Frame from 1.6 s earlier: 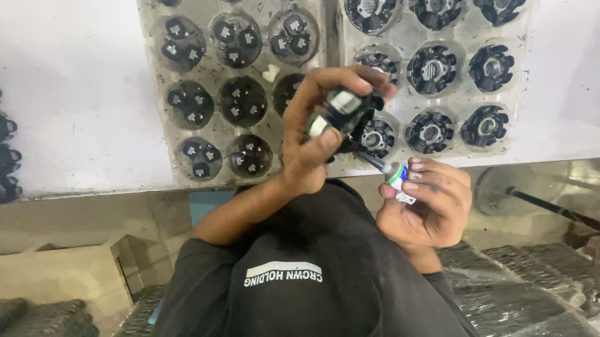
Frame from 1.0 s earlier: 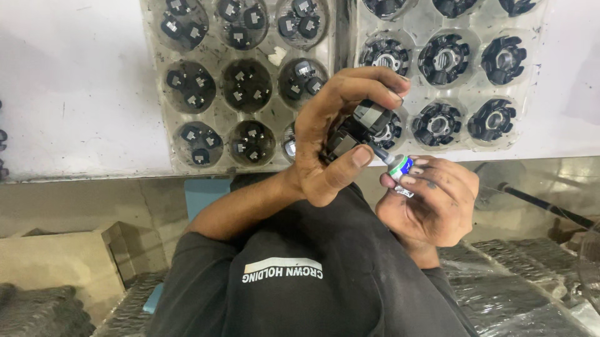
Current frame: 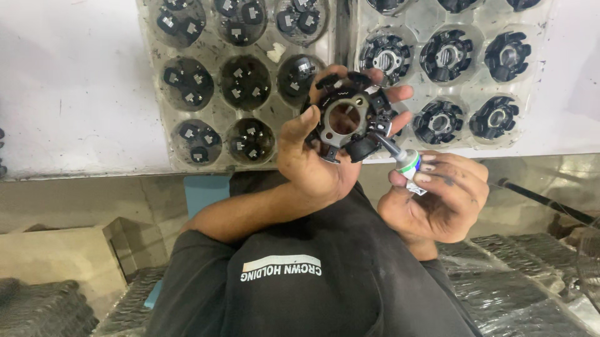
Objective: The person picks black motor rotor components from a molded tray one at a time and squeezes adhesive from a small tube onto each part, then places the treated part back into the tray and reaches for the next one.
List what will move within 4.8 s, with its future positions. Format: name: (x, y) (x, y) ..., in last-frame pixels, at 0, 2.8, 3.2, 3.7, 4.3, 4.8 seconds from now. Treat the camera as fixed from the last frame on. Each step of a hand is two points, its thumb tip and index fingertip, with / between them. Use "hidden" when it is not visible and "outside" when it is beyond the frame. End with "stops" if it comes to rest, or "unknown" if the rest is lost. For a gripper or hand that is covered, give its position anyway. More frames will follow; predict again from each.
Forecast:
small adhesive tube: (406, 164) (446, 178) (423, 168) (429, 182) (424, 174) (419, 173)
black motor rotor: hidden (509, 4) (393, 89) (429, 126) (410, 134) (402, 124)
left hand: (306, 114)/(340, 85) (476, 15)/outside (388, 92)/(413, 41) (434, 147)/(442, 103) (424, 154)/(441, 110) (409, 141)/(426, 100)
right hand: (403, 162)/(422, 176) (445, 189)/(457, 182) (411, 172)/(443, 175) (415, 184)/(441, 197) (424, 175)/(437, 183) (421, 175)/(437, 183)

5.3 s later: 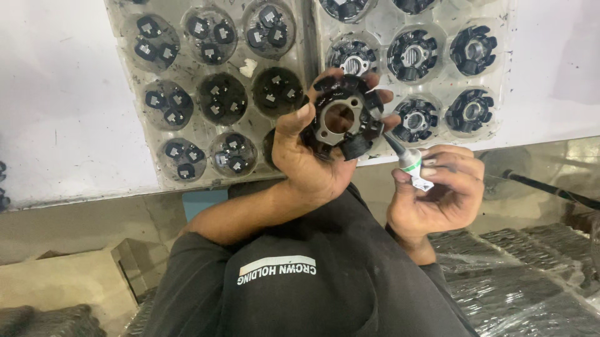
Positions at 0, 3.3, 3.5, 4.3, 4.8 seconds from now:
small adhesive tube: (410, 162) (469, 167) (463, 156) (408, 175) (402, 173)
black motor rotor: hidden hidden outside (373, 127) (363, 125)
right hand: (396, 163)/(428, 173) (467, 177)/(481, 174) (459, 169)/(477, 161) (394, 175)/(419, 186) (395, 173)/(412, 182)

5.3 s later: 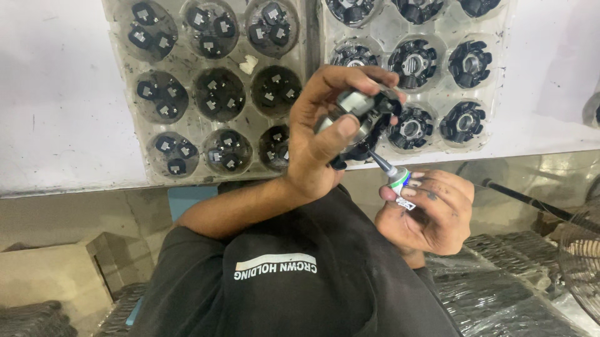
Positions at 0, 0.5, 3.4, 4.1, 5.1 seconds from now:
small adhesive tube: (397, 179) (408, 178) (397, 145) (346, 175) (337, 174)
black motor rotor: hidden hidden outside (280, 137) (272, 131)
left hand: (352, 123)/(367, 95) (323, 113)/(356, 102) outside (268, 152)/(301, 111) (267, 145)/(289, 108)
right hand: (396, 179)/(409, 188) (405, 180)/(422, 191) (388, 151)/(413, 150) (339, 176)/(355, 185) (341, 175)/(347, 180)

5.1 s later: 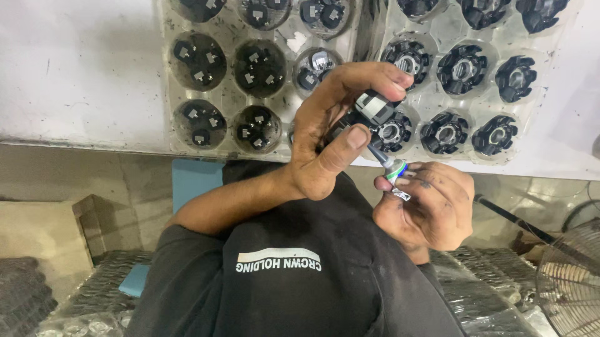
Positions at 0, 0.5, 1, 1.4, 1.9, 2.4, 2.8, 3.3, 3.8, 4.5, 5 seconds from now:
small adhesive tube: (395, 172) (409, 169) (400, 166) (398, 157) (426, 169) (438, 155) (466, 168) (439, 148) (402, 161) (501, 170) (549, 190)
black motor rotor: (364, 120) (357, 114) (356, 113) (353, 109) hidden hidden hidden hidden hidden hidden hidden
black motor rotor: hidden hidden hidden hidden hidden hidden hidden (428, 18) (355, 83) (467, 134) (561, 165)
left hand: (360, 133)/(383, 99) (317, 102)/(355, 84) (319, 92)/(356, 87) (316, 87)/(357, 84) outside outside outside (415, 50)/outside (341, 63)/(371, 50) (475, 134)/(476, 108) (570, 174)/(575, 138)
right hand: (396, 173)/(408, 180) (405, 171)/(423, 181) (400, 167)/(415, 173) (398, 156)/(418, 164) (419, 169)/(442, 176) (427, 154)/(451, 162) (456, 168)/(481, 179) (432, 153)/(456, 152) (388, 169)/(415, 165) (484, 174)/(523, 165) (533, 185)/(569, 198)

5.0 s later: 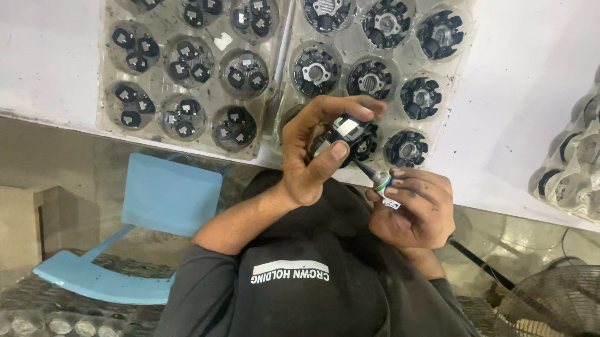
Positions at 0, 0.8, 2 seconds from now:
small adhesive tube: (382, 183) (347, 192) (349, 175)
black motor rotor: (345, 140) (307, 150) (287, 127)
left hand: (344, 146)/(360, 118) (316, 160)/(330, 132) (254, 110)/(289, 97)
right hand: (373, 180)/(393, 190) (352, 195)/(356, 199) (337, 170)/(354, 187)

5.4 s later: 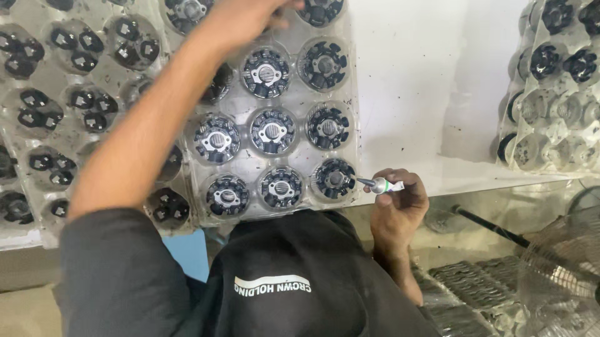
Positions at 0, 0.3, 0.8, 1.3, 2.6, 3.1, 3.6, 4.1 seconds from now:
small adhesive tube: (381, 185) (336, 200) (249, 258) (231, 275) (220, 273) (227, 275) (227, 261) (213, 257)
black motor rotor: hidden (217, 140) (176, 225) (145, 270) (128, 268) (145, 252) (158, 233) (152, 232)
left hand: (296, 5)/outside (188, 167)/(205, 108) (138, 233)/(166, 178) (129, 284)/(158, 238) (116, 275)/(134, 245) (109, 255)/(134, 220) (123, 230)/(143, 198) (118, 225)/(140, 204)
right hand: (381, 195)/(391, 180) (331, 209)/(347, 198) (241, 253)/(254, 270) (229, 272)/(235, 287) (229, 271)/(221, 283) (216, 279)/(242, 278) (218, 267)/(243, 265) (213, 252)/(217, 269)

